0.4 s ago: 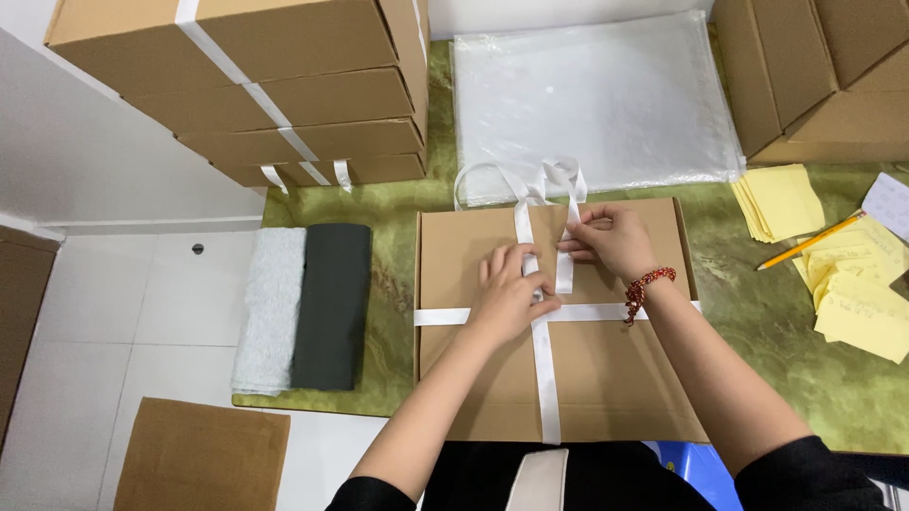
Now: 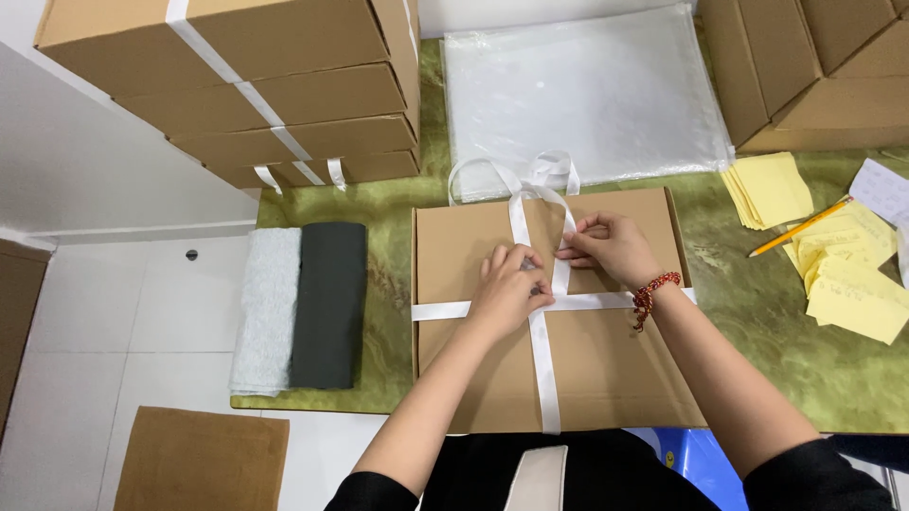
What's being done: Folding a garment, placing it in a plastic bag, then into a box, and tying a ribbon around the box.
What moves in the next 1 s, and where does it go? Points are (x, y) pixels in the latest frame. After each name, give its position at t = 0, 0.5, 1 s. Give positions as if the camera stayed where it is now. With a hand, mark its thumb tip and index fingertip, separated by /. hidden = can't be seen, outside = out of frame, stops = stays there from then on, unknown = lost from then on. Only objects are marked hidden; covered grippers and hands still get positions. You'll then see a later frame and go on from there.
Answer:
white ribbon: (541, 284) (543, 291) (550, 302)
left hand: (548, 303)/(541, 298) (566, 328)/(563, 300) (591, 331)/(579, 327)
right hand: (562, 237)/(571, 234) (559, 265)/(564, 254) (604, 320)/(591, 288)

